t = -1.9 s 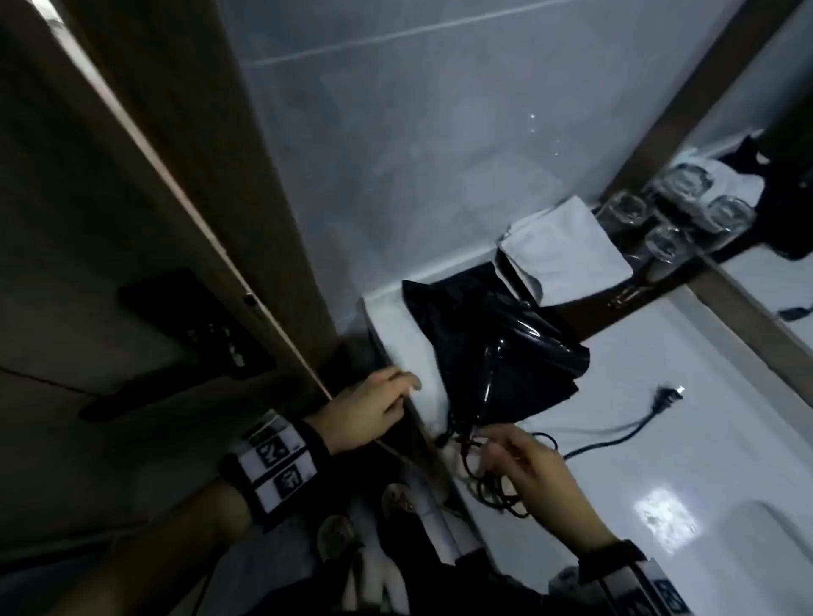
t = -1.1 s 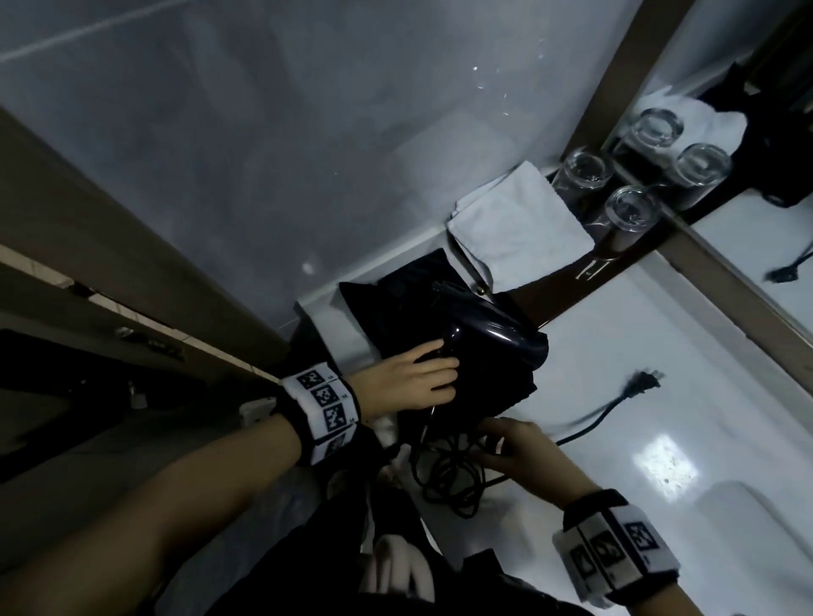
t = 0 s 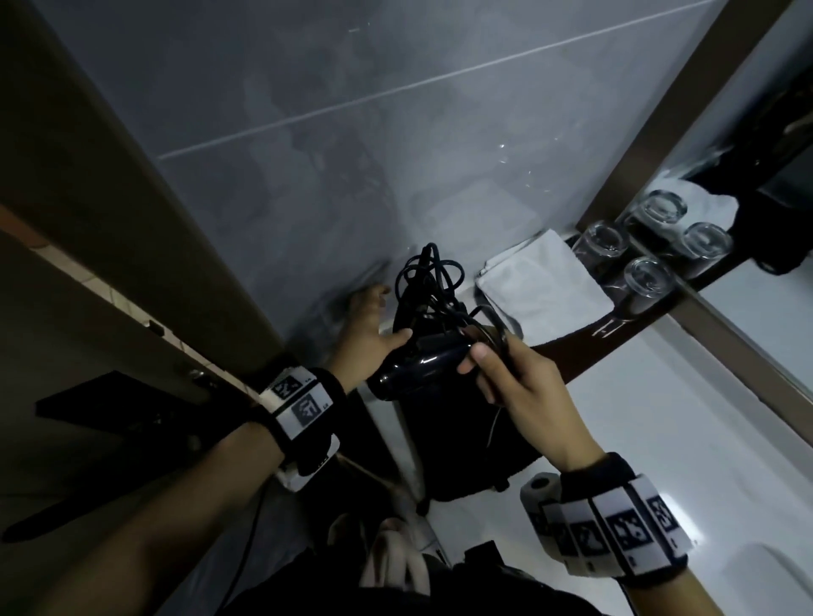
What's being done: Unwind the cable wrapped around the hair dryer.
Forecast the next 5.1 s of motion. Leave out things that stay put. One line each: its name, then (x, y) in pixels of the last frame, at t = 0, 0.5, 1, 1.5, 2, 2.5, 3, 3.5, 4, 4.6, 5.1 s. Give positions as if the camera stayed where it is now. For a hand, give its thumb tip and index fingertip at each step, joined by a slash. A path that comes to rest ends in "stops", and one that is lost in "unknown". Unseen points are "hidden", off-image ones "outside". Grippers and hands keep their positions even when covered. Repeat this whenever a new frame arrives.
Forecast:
black hair dryer with cord: (428, 343) (422, 352) (408, 356) (410, 356) (409, 352) (408, 361) (409, 359) (405, 359) (409, 358) (407, 343) (410, 347)
left hand: (410, 335)/(396, 295) (424, 314)/(424, 330) (374, 327)/(378, 329) (409, 332)/(399, 294) (420, 322)/(419, 304) (416, 306)/(389, 285) (393, 330)/(375, 327) (330, 347)/(343, 363) (395, 367)/(412, 353) (417, 398)/(420, 400) (428, 429)/(430, 421)
right hand: (476, 346)/(465, 366) (448, 351)/(442, 339) (510, 330)/(487, 312) (478, 322)/(452, 304) (464, 282)/(463, 290) (398, 324)/(411, 331) (423, 292)/(425, 299) (453, 295)/(450, 317) (391, 323)/(403, 303) (454, 283)/(456, 284) (459, 297)/(459, 320)

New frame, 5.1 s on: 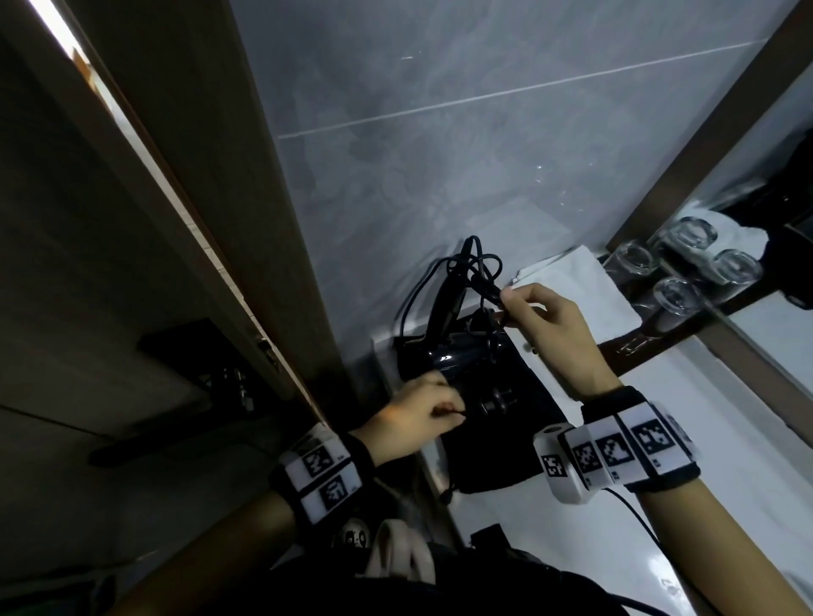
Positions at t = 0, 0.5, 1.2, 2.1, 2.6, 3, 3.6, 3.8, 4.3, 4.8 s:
black hair dryer with cord: (447, 338) (462, 339) (471, 339) (464, 341) (454, 337) (470, 341) (453, 337) (450, 336) (464, 341) (458, 338)
left hand: (461, 414)/(462, 408) (443, 308)/(445, 282) (483, 339)/(477, 325) (472, 294)/(484, 304) (465, 295)/(456, 318) (478, 309)/(484, 332) (457, 280)/(450, 313) (445, 288)/(450, 299) (473, 308)/(455, 306) (456, 314)/(450, 314)
right hand: (504, 287)/(502, 309) (510, 329)/(520, 327) (490, 339)/(509, 292) (546, 293)/(516, 290) (625, 318)/(608, 302) (476, 321)/(486, 273) (543, 280)/(561, 286) (537, 300)/(546, 311) (476, 311)/(491, 328) (461, 305)/(473, 319)

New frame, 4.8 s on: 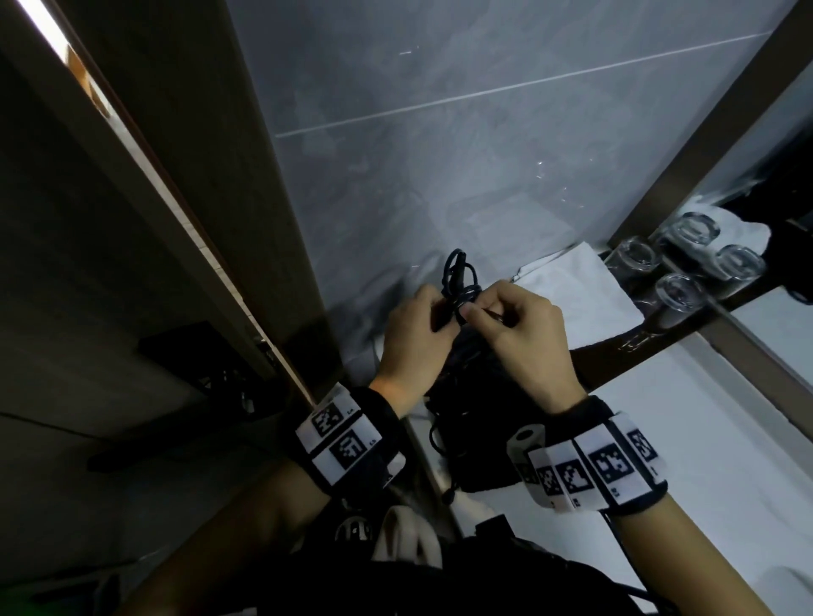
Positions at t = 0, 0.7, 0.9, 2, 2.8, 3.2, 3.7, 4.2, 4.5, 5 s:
black hair dryer with cord: (460, 338) (464, 330) (467, 329) (448, 355) (426, 351) (427, 348) (434, 342) (452, 342) stops
left hand: (458, 313)/(452, 314) (468, 292)/(455, 302) (463, 291)/(460, 292) (449, 348)/(445, 331) (411, 316)/(413, 315) (421, 312)/(424, 309) (419, 312)/(426, 309) (453, 336)/(446, 330) (462, 343)/(458, 339) (446, 322)/(451, 326)
right hand: (462, 304)/(475, 318) (486, 325)/(468, 309) (492, 327)/(472, 306) (469, 346)/(471, 369) (473, 379)/(483, 368) (441, 379)/(448, 379) (505, 336)/(502, 326) (493, 325)/(511, 339) (469, 328)/(482, 344) (474, 335)/(467, 337)

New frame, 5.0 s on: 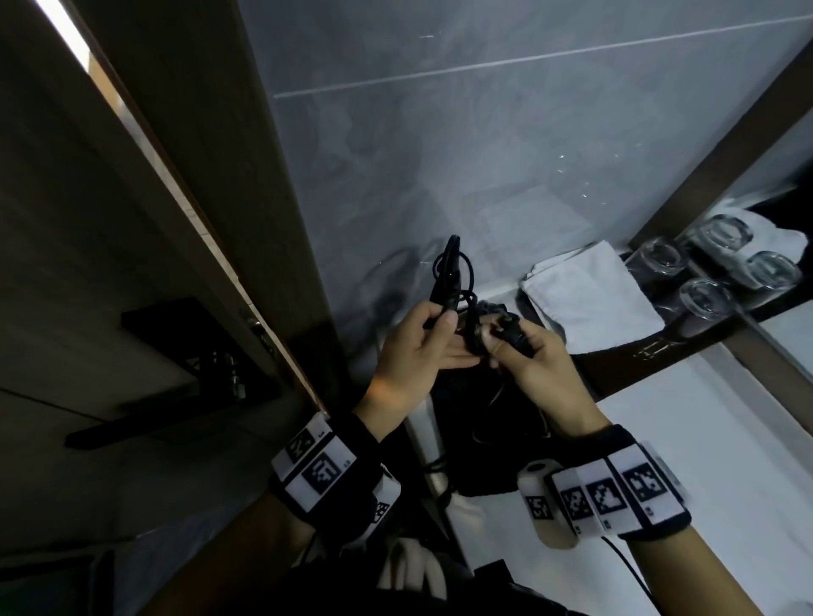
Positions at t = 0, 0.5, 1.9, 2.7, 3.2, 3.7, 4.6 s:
black hair dryer with cord: (457, 335) (462, 336) (469, 338) (446, 331) (440, 330) stops
left hand: (452, 314)/(457, 319) (459, 308)/(454, 322) (464, 317)/(473, 325) (449, 306)/(440, 327) (436, 295)/(427, 320) (386, 287)/(388, 304) (418, 300)/(412, 328)
right hand: (481, 330)/(473, 331) (488, 338)/(510, 340) (501, 332)/(518, 350) (487, 349)/(497, 319) (424, 327)/(429, 334) (469, 308)/(476, 295) (441, 295)/(434, 297)

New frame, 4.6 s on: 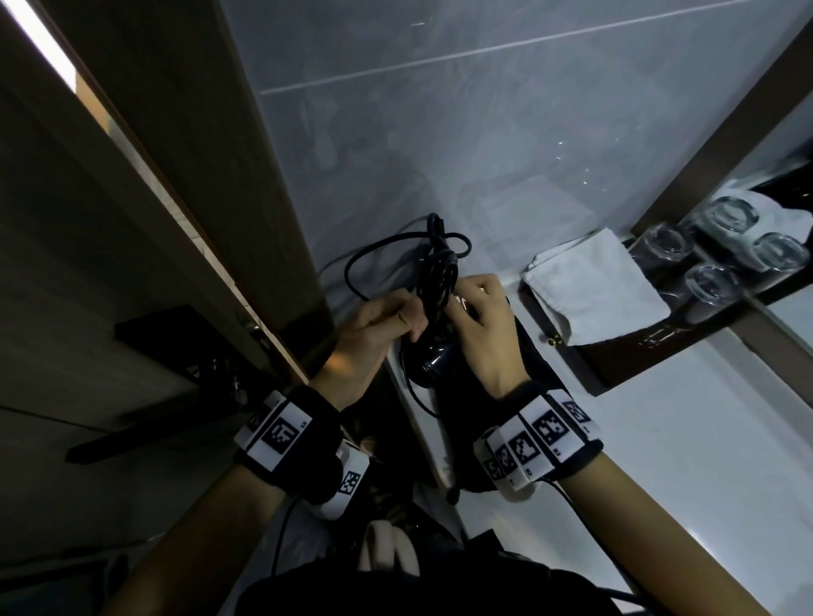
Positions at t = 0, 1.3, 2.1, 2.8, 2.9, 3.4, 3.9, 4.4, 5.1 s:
left hand: (419, 298)/(414, 327) (428, 303)/(420, 293) (439, 356)/(443, 338) (447, 336)/(446, 326) (441, 331)/(445, 335) (440, 338)/(437, 320) (410, 333)/(408, 323) (419, 324)/(403, 298) (418, 325)/(411, 320)
right hand: (442, 292)/(435, 293) (480, 317)/(506, 257) (481, 298)/(475, 284) (447, 321)/(436, 298) (443, 324)/(429, 306) (483, 233)/(502, 227) (496, 262)/(492, 271) (451, 312)/(463, 312) (470, 314)/(472, 286)

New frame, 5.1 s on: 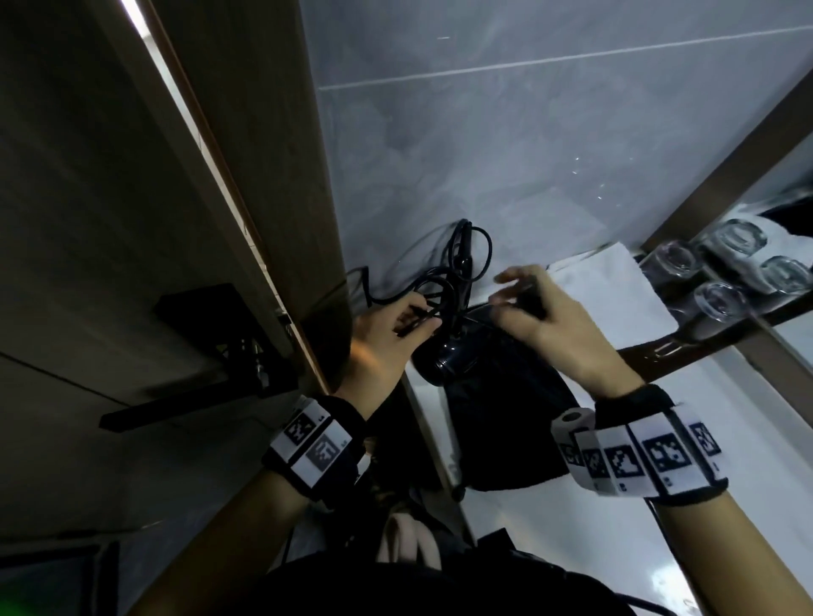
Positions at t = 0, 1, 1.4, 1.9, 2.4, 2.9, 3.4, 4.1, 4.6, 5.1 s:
black hair dryer with cord: (456, 325) (455, 324) (456, 324) (460, 324) (457, 325) (466, 327) (468, 328) (474, 333) (478, 331) (470, 333)
left hand: (437, 321)/(432, 316) (381, 281)/(390, 298) (395, 259)/(407, 275) (469, 382)/(466, 384) (442, 427)/(447, 432) (456, 333)/(456, 313) (466, 302)/(466, 268) (433, 350)/(450, 329) (463, 302)/(475, 303) (424, 325)/(431, 325)
right hand: (491, 311)/(494, 286) (556, 270)/(570, 295) (522, 316)/(535, 306) (530, 318)/(520, 321) (508, 287)/(504, 284) (553, 283)/(544, 279) (588, 262)/(580, 263) (544, 286)/(534, 281) (497, 317)/(515, 274) (528, 293)/(532, 290)

